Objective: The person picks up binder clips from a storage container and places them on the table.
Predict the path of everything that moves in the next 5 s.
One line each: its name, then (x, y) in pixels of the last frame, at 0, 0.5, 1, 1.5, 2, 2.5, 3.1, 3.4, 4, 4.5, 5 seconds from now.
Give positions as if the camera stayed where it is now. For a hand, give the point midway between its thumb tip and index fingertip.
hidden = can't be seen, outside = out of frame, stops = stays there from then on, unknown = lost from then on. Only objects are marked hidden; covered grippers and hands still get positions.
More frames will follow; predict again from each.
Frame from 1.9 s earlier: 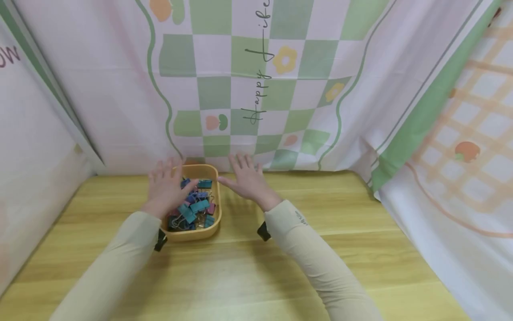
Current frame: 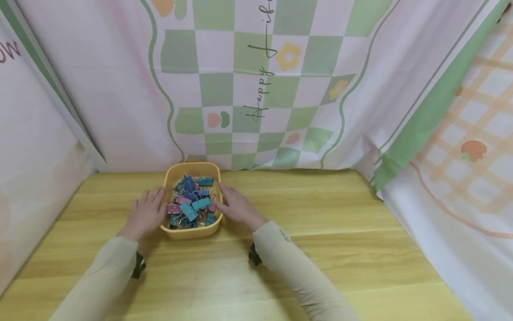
orange plastic container: (192, 200) (192, 200) (193, 201) (193, 207) (194, 217) (195, 226) (196, 234) stops
right hand: (227, 191) (227, 192) (227, 194) (229, 200) (233, 210) unknown

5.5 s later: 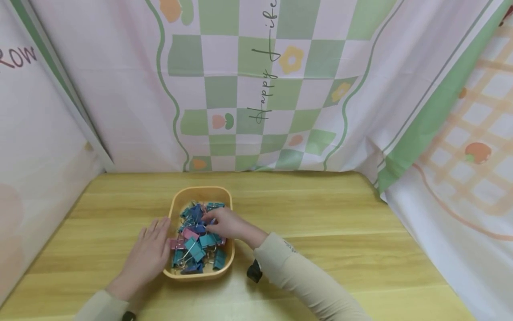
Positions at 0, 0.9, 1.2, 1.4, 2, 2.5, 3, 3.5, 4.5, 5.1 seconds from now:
teal binder clip: (209, 240) (213, 238) (218, 223) (227, 209) (245, 195) (247, 202) stops
left hand: (181, 228) (181, 225) (182, 218) (182, 216) unknown
right hand: (214, 225) (223, 221) (233, 207) (242, 196) (265, 186) (265, 194) (265, 197) (271, 188) (231, 192) (208, 214)

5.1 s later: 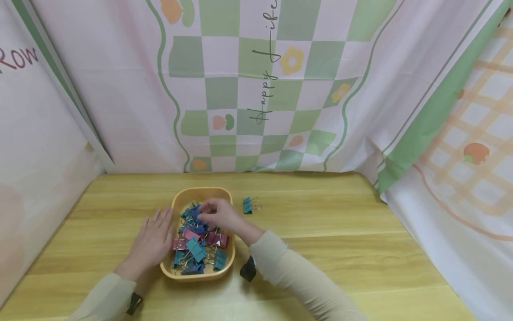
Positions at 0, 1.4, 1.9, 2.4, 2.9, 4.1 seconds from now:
blue binder clip: (196, 214) (195, 214) (199, 217) (207, 210) (220, 198) (261, 190)
right hand: (209, 215) (207, 227) (214, 219) (222, 203) (239, 189) (282, 184)

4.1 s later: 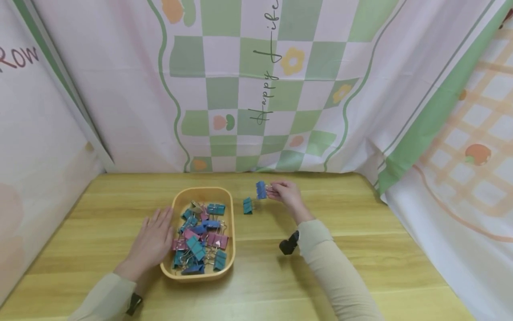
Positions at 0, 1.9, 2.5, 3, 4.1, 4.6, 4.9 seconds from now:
blue binder clip: (261, 190) (269, 205) stops
right hand: (282, 184) (291, 199) (293, 179) (264, 174) (212, 209) stops

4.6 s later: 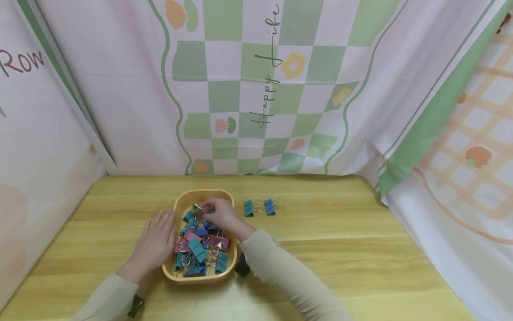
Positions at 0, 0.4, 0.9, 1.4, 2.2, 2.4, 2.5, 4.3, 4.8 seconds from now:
pale yellow binder clip: (197, 211) (197, 211) (200, 211) (203, 201) (231, 182) (240, 178) (245, 177) (288, 206) (289, 206)
right hand: (212, 212) (213, 213) (218, 209) (224, 200) (253, 180) (262, 176) (268, 175) (308, 199) (310, 200)

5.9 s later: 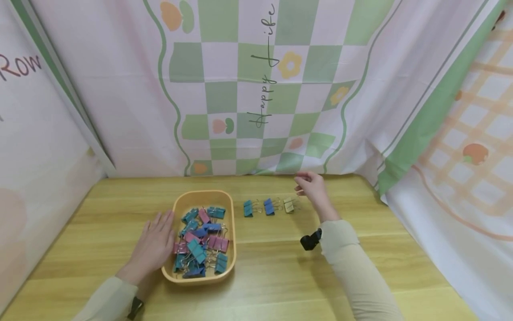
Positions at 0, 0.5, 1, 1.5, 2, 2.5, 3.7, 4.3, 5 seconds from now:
teal binder clip: (216, 212) (216, 212) (216, 212) (216, 212) (216, 212) (216, 212) (213, 211) (217, 204) (231, 193)
right hand: (306, 176) (279, 170) (249, 179) (232, 191) (223, 202) (221, 207) (224, 207) (231, 195) (251, 183)

